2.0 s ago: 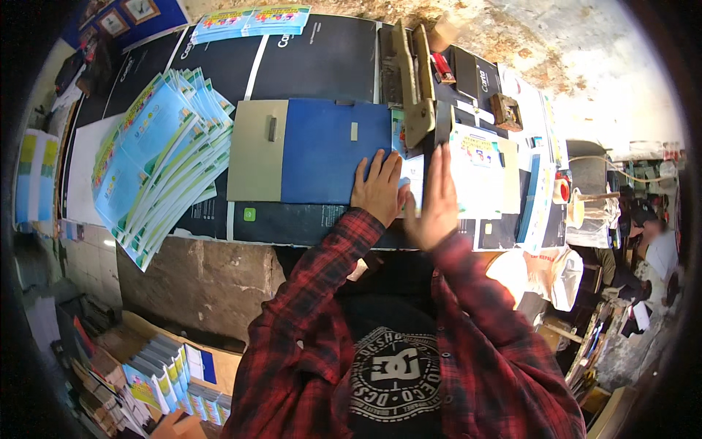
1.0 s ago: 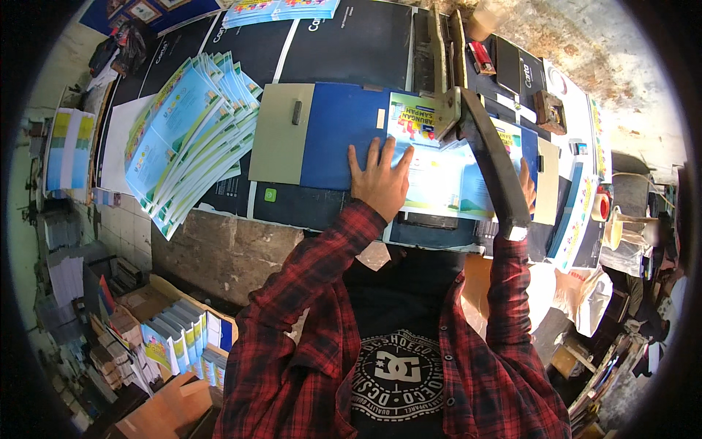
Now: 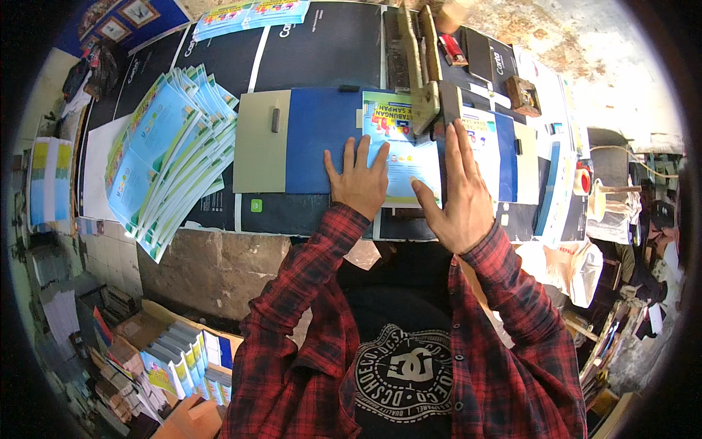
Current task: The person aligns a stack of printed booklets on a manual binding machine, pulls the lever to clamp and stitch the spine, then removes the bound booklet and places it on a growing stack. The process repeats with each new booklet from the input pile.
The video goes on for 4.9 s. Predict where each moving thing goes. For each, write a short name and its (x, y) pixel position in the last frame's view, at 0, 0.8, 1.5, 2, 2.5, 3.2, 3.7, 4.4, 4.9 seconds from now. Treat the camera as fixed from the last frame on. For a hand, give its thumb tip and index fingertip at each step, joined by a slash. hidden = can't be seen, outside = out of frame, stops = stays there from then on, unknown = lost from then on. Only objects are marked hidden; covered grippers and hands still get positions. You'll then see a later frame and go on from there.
binding stapler lever handle: (453, 148) (478, 155) (478, 155) (478, 155) (477, 149) (446, 143) (459, 153) stops
light blue printed booklet: (432, 151) (430, 155) (394, 150) (394, 149) (400, 151) (393, 151) (393, 151) (364, 146) (359, 143)
left hand: (384, 170)/(386, 144) (375, 138)/(362, 138) (306, 134)/(302, 139) (387, 173)/(376, 139) (396, 170)/(381, 140) (398, 177)/(383, 144) (395, 180)/(393, 122) (363, 178)/(356, 115) (363, 175)/(358, 111)
right hand: (422, 183)/(456, 127) (457, 168)/(480, 144) (409, 165)/(428, 135) (417, 168)/(433, 134) (455, 106)/(481, 87) (414, 181)/(454, 131) (477, 155)/(482, 150) (449, 153)/(453, 139) (426, 148)/(462, 104)

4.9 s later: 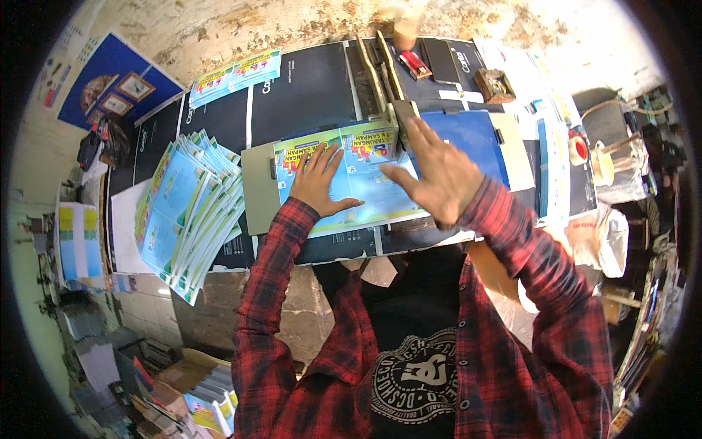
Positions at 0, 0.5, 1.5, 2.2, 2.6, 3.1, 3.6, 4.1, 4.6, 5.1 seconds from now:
light blue printed booklet: (346, 178) (343, 184) (146, 197) (176, 208) stops
light blue printed booklet: hidden hidden hidden (548, 175) (544, 178) (526, 156) (524, 178) (528, 178) (512, 184) (510, 179)
left hand: (357, 205)/(339, 150) (357, 209)/(341, 158) (157, 238)/(150, 227) (233, 253)/(224, 238) (253, 272)/(245, 257) (474, 233)/(480, 218) (418, 269)/(420, 255) (423, 265)/(426, 251) (411, 261)/(413, 246) (441, 253)/(445, 237)
right hand: (389, 169)/(414, 120) (397, 203)/(410, 148) (525, 205)/(520, 195) (563, 169)/(560, 176) (543, 171)/(557, 184) (544, 178)/(542, 168) (506, 217)/(515, 190) (531, 195)/(545, 180) (512, 193)/(533, 181) (513, 192)/(528, 182)

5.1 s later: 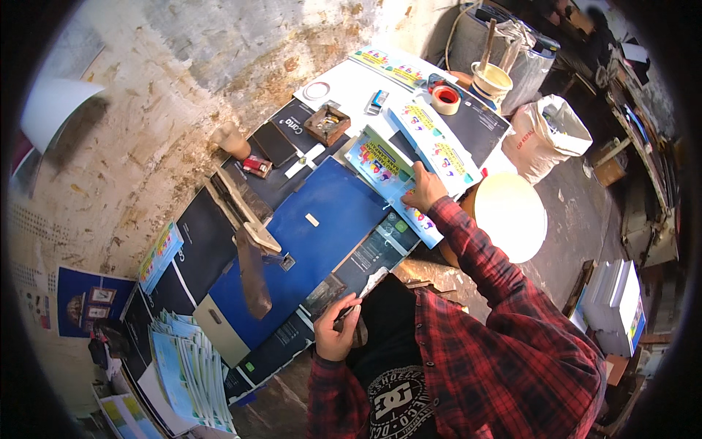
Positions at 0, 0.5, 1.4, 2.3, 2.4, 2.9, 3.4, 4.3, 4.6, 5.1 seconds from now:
light blue printed booklet: (397, 187) (404, 307) (316, 284) (307, 263) (308, 253) (322, 234) (328, 233) (328, 233) (329, 233) (324, 230)
left hand: (353, 310)/(350, 295) (364, 330)/(346, 309) (259, 317)/(263, 310) (255, 310)/(259, 301) (260, 290)/(264, 283) (260, 286)/(267, 284) (269, 280)/(270, 283) (274, 280)/(274, 284) (278, 282)/(270, 282) (307, 277)/(284, 266)
right hand: (405, 197)/(414, 175) (417, 285)/(401, 281) (312, 279)/(310, 250) (333, 225)/(343, 201) (334, 217)/(339, 191) (312, 237)/(310, 214) (312, 235)/(313, 209) (303, 242)/(302, 219) (299, 243)/(297, 218) (303, 230)/(297, 207)

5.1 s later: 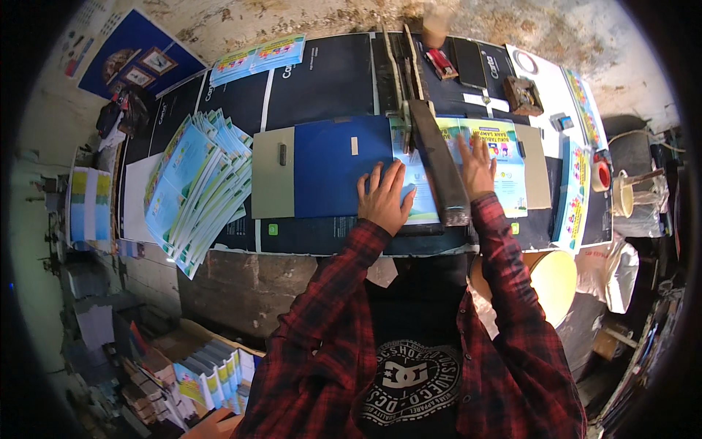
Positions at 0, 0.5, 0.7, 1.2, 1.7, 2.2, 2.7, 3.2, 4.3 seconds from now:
binding stapler lever handle: (440, 162) (433, 157) (431, 156) (454, 156) (454, 156) (454, 156) (428, 170) (435, 166) (430, 161)
light blue printed booklet: (461, 170) (466, 169) (457, 167) (446, 168) (444, 166) (433, 163) (427, 167) (429, 167) (385, 171)
left hand: (410, 193)/(399, 165) (414, 192)/(402, 165) (413, 193)/(400, 166) (409, 191)/(408, 163) (399, 192)/(402, 164) (390, 190)/(389, 164) (391, 190)/(385, 164) (389, 191)/(383, 166) (312, 167)/(316, 171)
right hand: (445, 153)/(456, 130) (407, 184)/(433, 133) (414, 195)/(429, 145) (449, 138)/(436, 119) (487, 163)/(513, 141) (469, 165)/(495, 143) (403, 180)/(423, 128) (412, 165)/(420, 126) (403, 187)/(423, 155)

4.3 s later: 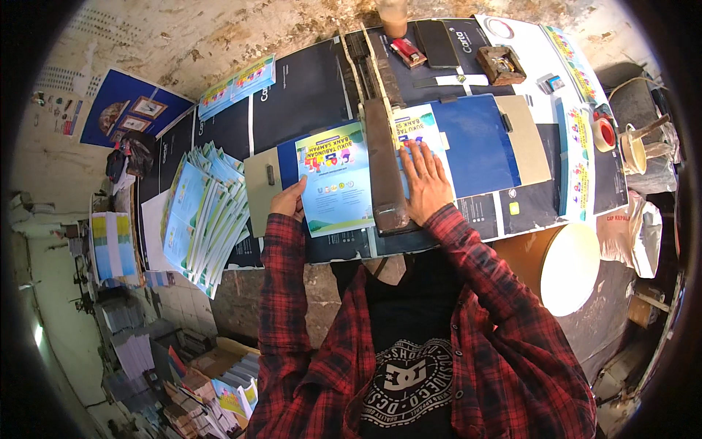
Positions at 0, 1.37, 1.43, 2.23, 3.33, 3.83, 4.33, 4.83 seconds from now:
binding stapler lever handle: (384, 165) (384, 165) (387, 153) (407, 147) (407, 147) (407, 147) (407, 147) (394, 154)
light blue printed booklet: (373, 170) (370, 171) (370, 171) (365, 172) (336, 180) stops
left hand: (303, 178)/(310, 181) (388, 189)/(365, 162) (388, 188)/(364, 162) (386, 187)/(362, 162) (357, 187)/(330, 160) (369, 186)/(343, 144) stops
right hand: (391, 184)/(406, 148) (358, 131)/(386, 95) (348, 144)/(383, 108) (391, 126)/(394, 104) (420, 157)/(429, 142) (421, 160)/(428, 145) (420, 99)/(423, 82) (382, 194)/(389, 133)

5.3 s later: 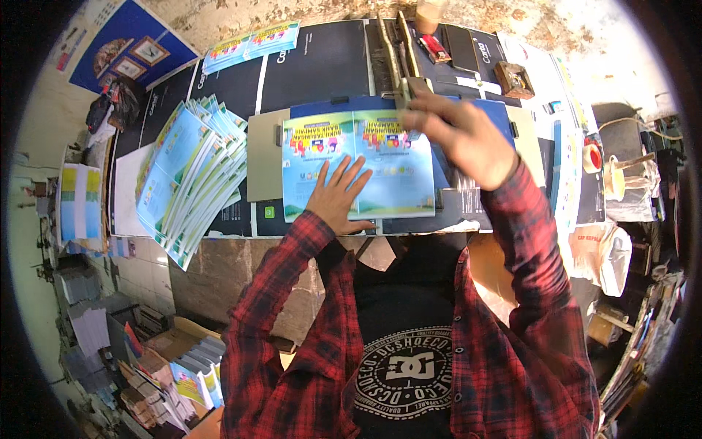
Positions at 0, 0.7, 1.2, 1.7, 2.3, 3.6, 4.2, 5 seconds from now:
light blue printed booklet: (358, 165) (353, 168) (122, 159) (166, 171) stops
light blue printed booklet: (568, 176) (568, 176) (568, 176) (568, 176) (568, 176) (568, 176) (563, 169) (483, 216)
left hand: (369, 217)/(366, 170) (354, 220)/(360, 192) (85, 202)/(87, 196) (215, 197)/(208, 190) (218, 208)/(210, 203) (276, 257)/(275, 250) (394, 293)/(400, 285) (423, 227)/(426, 220)
right hand: (411, 134)/(407, 105) (515, 173)/(504, 164) (511, 176)/(503, 166) (493, 206)/(490, 200) (477, 220)/(475, 212) (552, 173)/(579, 178) (542, 165)/(577, 164) (464, 182)/(472, 172)

